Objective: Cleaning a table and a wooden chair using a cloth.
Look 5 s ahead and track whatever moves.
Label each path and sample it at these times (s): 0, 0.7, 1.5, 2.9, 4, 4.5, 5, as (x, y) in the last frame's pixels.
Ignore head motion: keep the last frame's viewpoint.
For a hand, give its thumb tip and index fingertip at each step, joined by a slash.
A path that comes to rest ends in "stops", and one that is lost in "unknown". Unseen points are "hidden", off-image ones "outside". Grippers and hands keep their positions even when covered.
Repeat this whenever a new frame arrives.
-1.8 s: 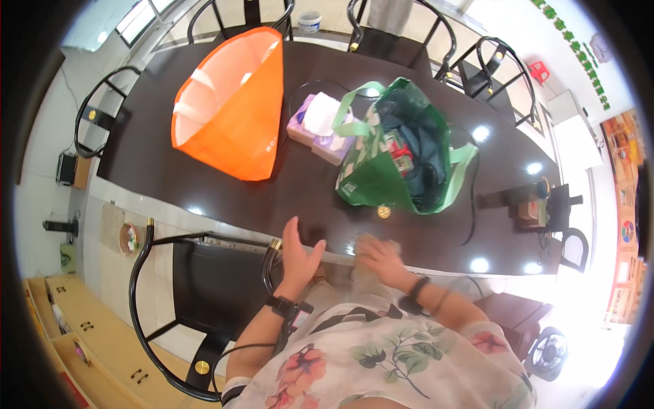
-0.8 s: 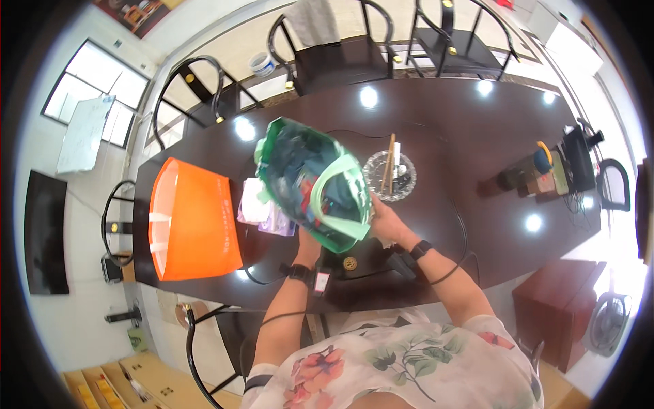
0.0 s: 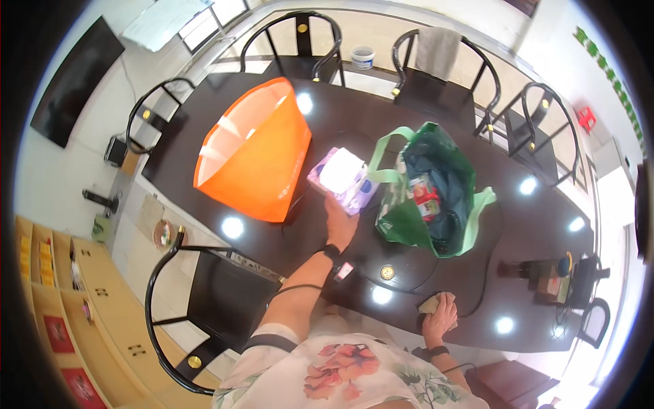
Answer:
tan cleaning cloth: (432, 304) (352, 234) (332, 278) (228, 224) (369, 287) (387, 302) (387, 302)
orange tote bag: (255, 151) (255, 151) (255, 151) (255, 151) (255, 151) (255, 151) (247, 138)
left hand: (357, 213)/(327, 190) (277, 247)/(260, 240) (274, 250)/(260, 243) (239, 221)/(225, 212) (381, 292)/(365, 277) (268, 193)/(243, 176) (262, 178)/(263, 170)
right hand: (431, 314)/(443, 294) (359, 246)/(355, 227) (347, 295)/(329, 286) (347, 311)/(336, 292) (444, 313)/(453, 300) (442, 321)/(455, 309) (449, 327)/(464, 310)

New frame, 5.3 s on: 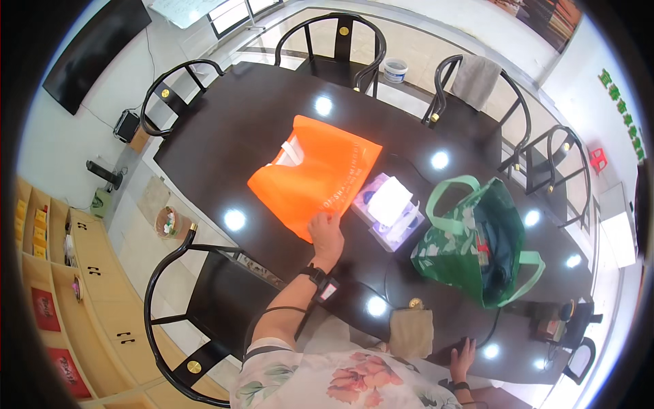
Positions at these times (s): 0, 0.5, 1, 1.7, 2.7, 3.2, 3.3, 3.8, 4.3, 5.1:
tan cleaning cloth: (412, 333) (412, 333) (414, 334) (473, 330) (512, 360) (518, 358) (519, 356) (517, 357) (523, 360) (523, 360)
orange tote bag: (315, 176) (342, 184) (345, 209) stops
water bottle with blue and yellow lid: (552, 311) (552, 311) (552, 311) (552, 311) (552, 311) (552, 311) (552, 311) (545, 303) (494, 338) (490, 355)
left hand: (335, 224)/(338, 215) (325, 241)/(315, 220) (397, 319)/(407, 307) (432, 318)/(439, 301) (431, 316)/(437, 300) (469, 320)/(476, 298) (505, 321)/(513, 294) (532, 317)/(530, 299) (470, 348)/(477, 328) (477, 369)/(487, 344)
right hand: (453, 352)/(469, 339) (444, 345)/(458, 335) (399, 353)/(400, 345) (454, 344)/(462, 335) (499, 370)/(508, 363) (508, 348)/(519, 345) (507, 347)/(518, 343) (504, 349)/(516, 343) (522, 343)/(524, 325) (505, 384)/(522, 365)

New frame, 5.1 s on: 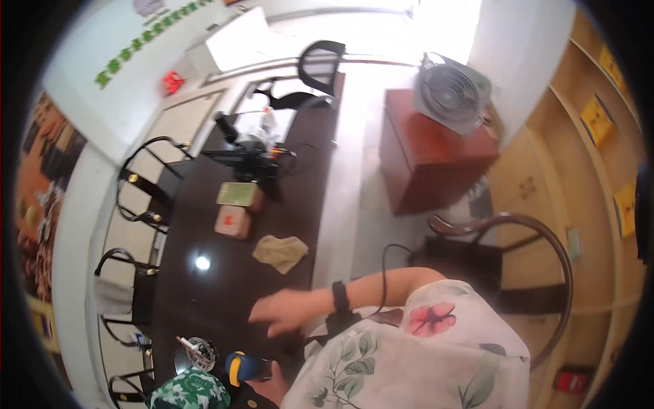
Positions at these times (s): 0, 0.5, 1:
water bottle with blue and yellow lid: (248, 369) (237, 309) (238, 320)
left hand: (273, 366)/(247, 364) (256, 302)/(242, 303) (263, 324)/(250, 327)
right hand: (277, 336)/(252, 319) (447, 268)/(448, 254) (417, 251)/(413, 238)

